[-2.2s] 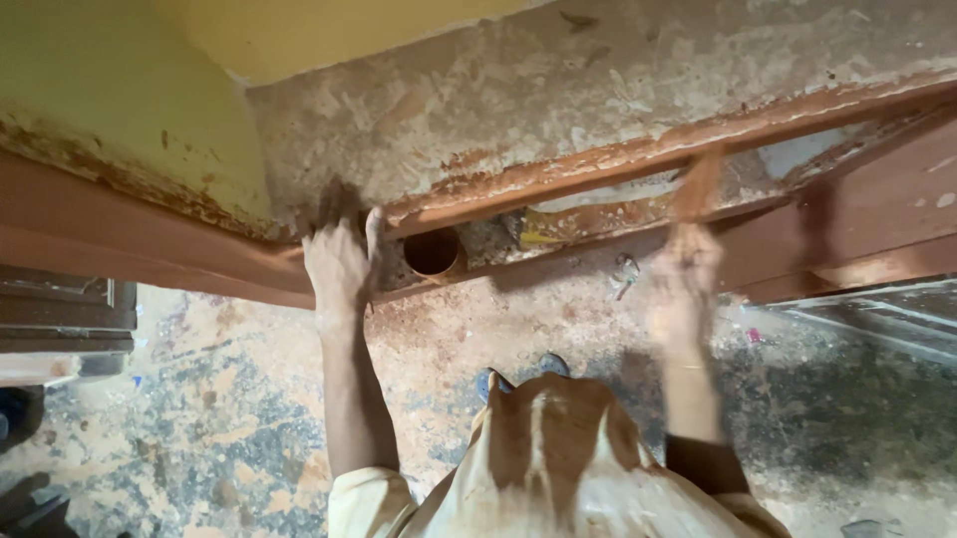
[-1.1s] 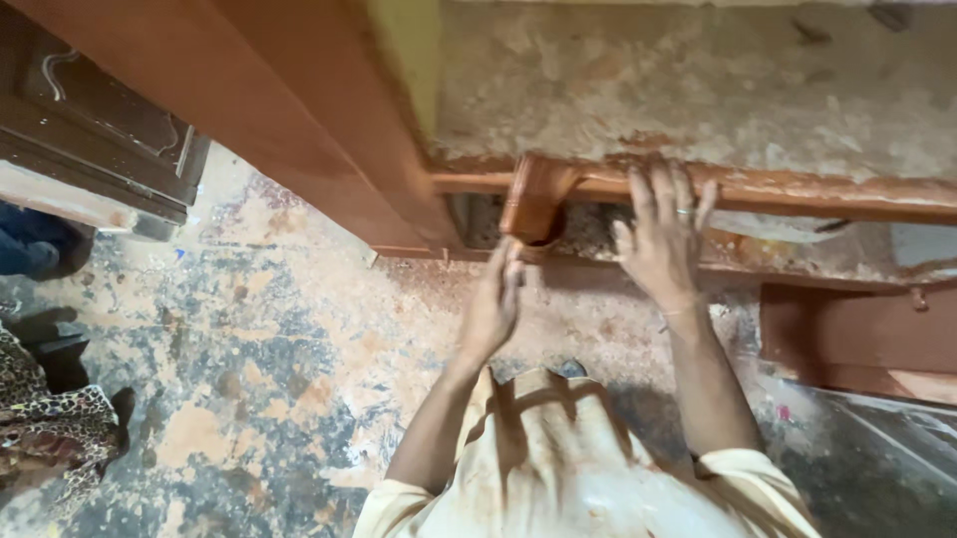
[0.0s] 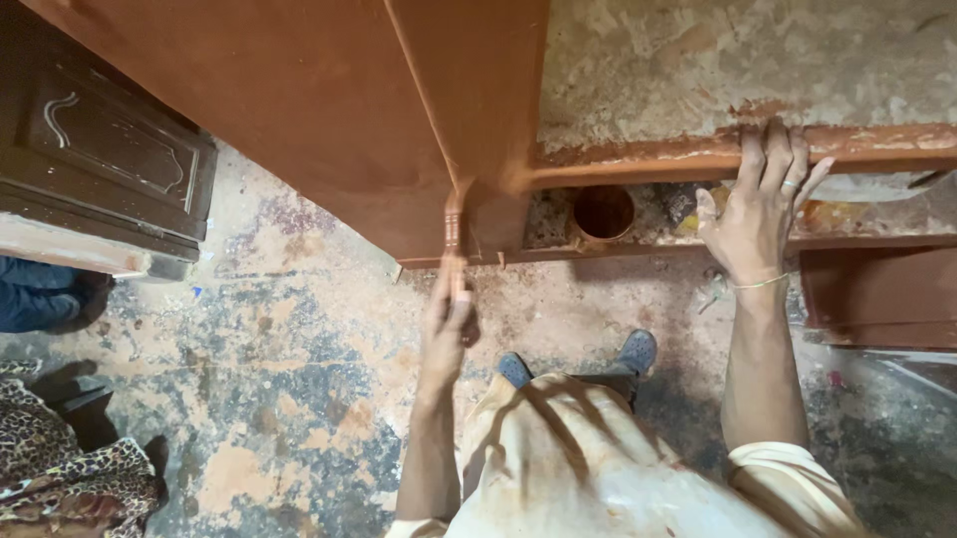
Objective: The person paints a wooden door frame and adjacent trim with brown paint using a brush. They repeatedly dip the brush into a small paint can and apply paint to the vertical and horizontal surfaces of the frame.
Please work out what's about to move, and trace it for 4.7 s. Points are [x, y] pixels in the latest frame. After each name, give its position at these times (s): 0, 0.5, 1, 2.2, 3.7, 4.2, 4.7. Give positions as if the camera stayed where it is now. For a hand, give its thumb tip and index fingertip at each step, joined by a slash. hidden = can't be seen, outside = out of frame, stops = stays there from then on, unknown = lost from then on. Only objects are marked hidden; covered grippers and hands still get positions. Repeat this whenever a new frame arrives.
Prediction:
wide paintbrush with wooden handle: [453, 239] [424, 218] [470, 290] [449, 217] [469, 280] [447, 205] [480, 257]
left hand: [468, 295]/[452, 253] [443, 275]/[413, 230] [474, 317]/[472, 286] [451, 293]/[429, 243] [472, 312]/[462, 289] [447, 273]/[437, 236] [479, 306]/[472, 276]
right hand: [713, 202]/[751, 137] [576, 203]/[584, 148] [572, 209]/[588, 160] [569, 200]/[585, 145] stops

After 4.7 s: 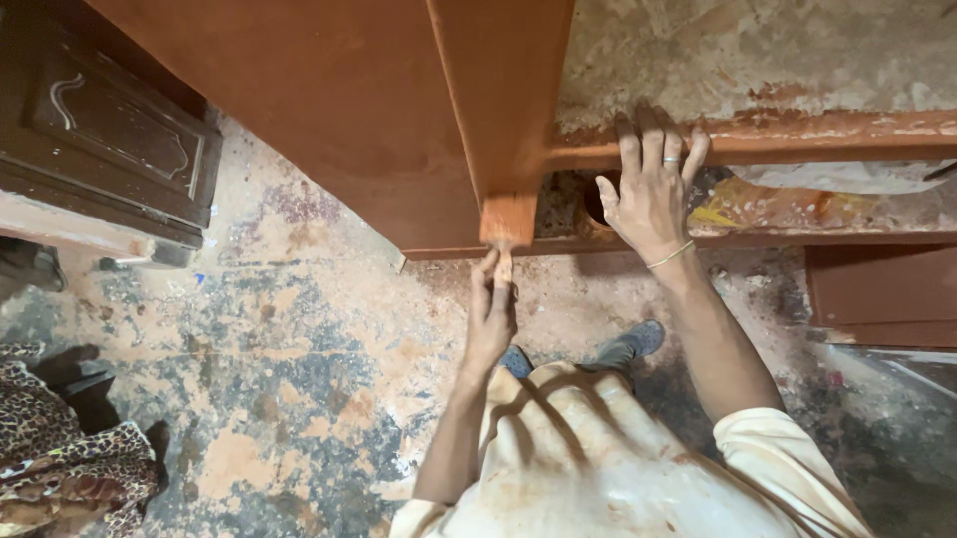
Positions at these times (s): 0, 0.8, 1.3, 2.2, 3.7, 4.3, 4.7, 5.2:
wide paintbrush with wooden handle: [505, 235] [543, 201] [429, 211] [489, 215] [489, 213] [469, 143] [532, 212] [500, 193]
left hand: [504, 284]/[497, 254] [527, 271]/[528, 230] [449, 280]/[428, 240] [482, 274]/[468, 233] [492, 272]/[478, 233] [471, 260]/[448, 198] [530, 269]/[519, 227] [490, 272]/[480, 220]

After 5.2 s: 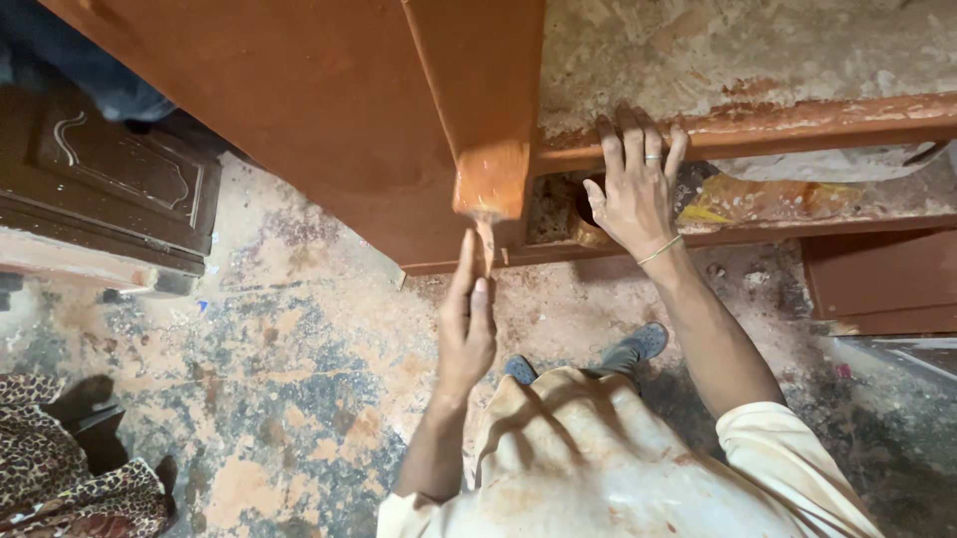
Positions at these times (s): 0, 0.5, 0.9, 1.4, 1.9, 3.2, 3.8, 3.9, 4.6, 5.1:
wide paintbrush with wooden handle: [487, 203] [504, 233] [481, 227] [497, 208] [502, 236] [539, 220] [605, 234] [604, 236] [731, 204] [562, 231]
left hand: [482, 280]/[470, 230] [505, 285]/[491, 250] [481, 279]/[469, 244] [502, 269]/[484, 228] [505, 299]/[489, 265] [533, 292]/[521, 253] [605, 322]/[587, 273] [616, 333]/[596, 284] [546, 273]/[516, 228] [526, 258]/[492, 212]
right hand: [588, 187]/[610, 129] [590, 187]/[609, 135] [587, 184]/[608, 127] [594, 186]/[613, 129] [593, 187]/[613, 129] [591, 186]/[611, 132] [591, 288]/[610, 233] [600, 285]/[610, 235] [724, 230]/[728, 230] [563, 260]/[569, 240]

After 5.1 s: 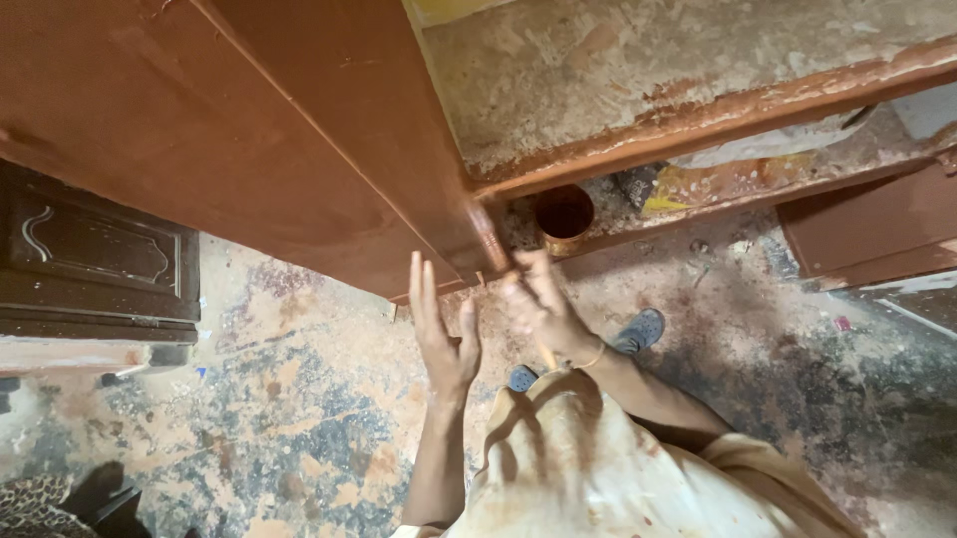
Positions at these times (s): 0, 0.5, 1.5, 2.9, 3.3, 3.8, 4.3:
wide paintbrush with wooden handle: [502, 262] [681, 189] [812, 167] [908, 113] [837, 131] outside [735, 187]
left hand: [470, 296]/[427, 260] [448, 289]/[409, 251] [517, 243]/[484, 202] [629, 140]/[591, 115] [636, 134]/[604, 112] stops
right hand: [509, 290]/[511, 269] [682, 211]/[690, 209] [799, 174]/[815, 178] [896, 137]/[907, 129] [824, 158]/[840, 154] outside [756, 223]/[766, 196]

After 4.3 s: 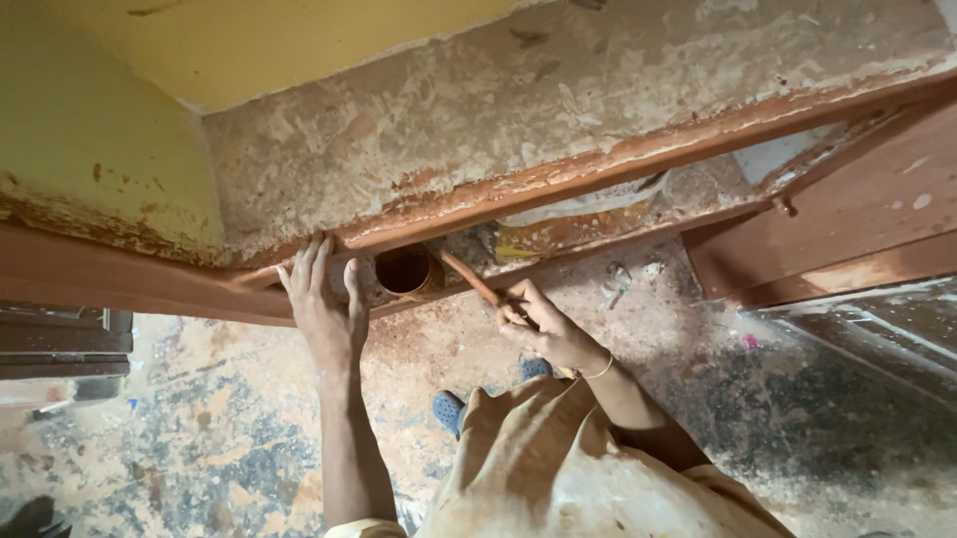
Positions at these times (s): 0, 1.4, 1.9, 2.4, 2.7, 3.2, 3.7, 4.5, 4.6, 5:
wide paintbrush with wooden handle: [487, 293] [705, 213] [569, 240] [572, 241] [462, 287] [642, 225] [491, 264] [349, 310] [410, 295] [414, 302]
left hand: [350, 260]/[329, 236] [360, 263]/[329, 239] [362, 267]/[332, 241] [360, 266]/[329, 240] [356, 270]/[330, 240] [357, 270]/[325, 239] [350, 277]/[327, 241] [271, 340]/[232, 305] [266, 346]/[229, 314] [266, 370]/[234, 334]
right hand: [510, 327]/[511, 304] [684, 242]/[698, 233] [583, 270]/[578, 259] [556, 268]/[569, 262] [482, 316]/[476, 302] [625, 251]/[639, 246] [504, 299]/[498, 288] [363, 349]/[364, 324] [417, 330]/[419, 311] [400, 329]/[409, 319]

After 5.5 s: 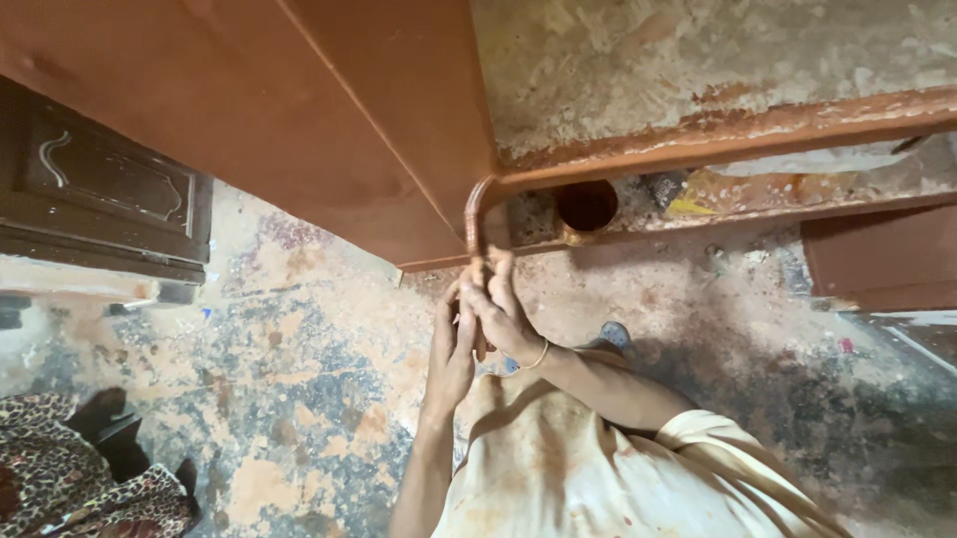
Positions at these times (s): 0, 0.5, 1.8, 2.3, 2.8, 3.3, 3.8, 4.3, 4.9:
wide paintbrush with wooden handle: [476, 248] [494, 272] [393, 233] [474, 280] [421, 246] [410, 218] [400, 253] [458, 203] [418, 268]
left hand: [468, 312]/[465, 285] [500, 321]/[500, 293] [412, 283]/[376, 248] [482, 320]/[464, 285] [416, 328]/[379, 262] [429, 275]/[405, 238] [422, 315]/[381, 282] [466, 256]/[432, 213] [444, 321]/[406, 290]
right hand: [464, 289]/[474, 256] [534, 329]/[495, 291] [540, 215]/[543, 161] [545, 226]/[549, 168] [536, 220]/[543, 161] [539, 227]/[546, 167] [537, 224]/[551, 163] [535, 222]/[546, 155] [531, 221]/[542, 165]

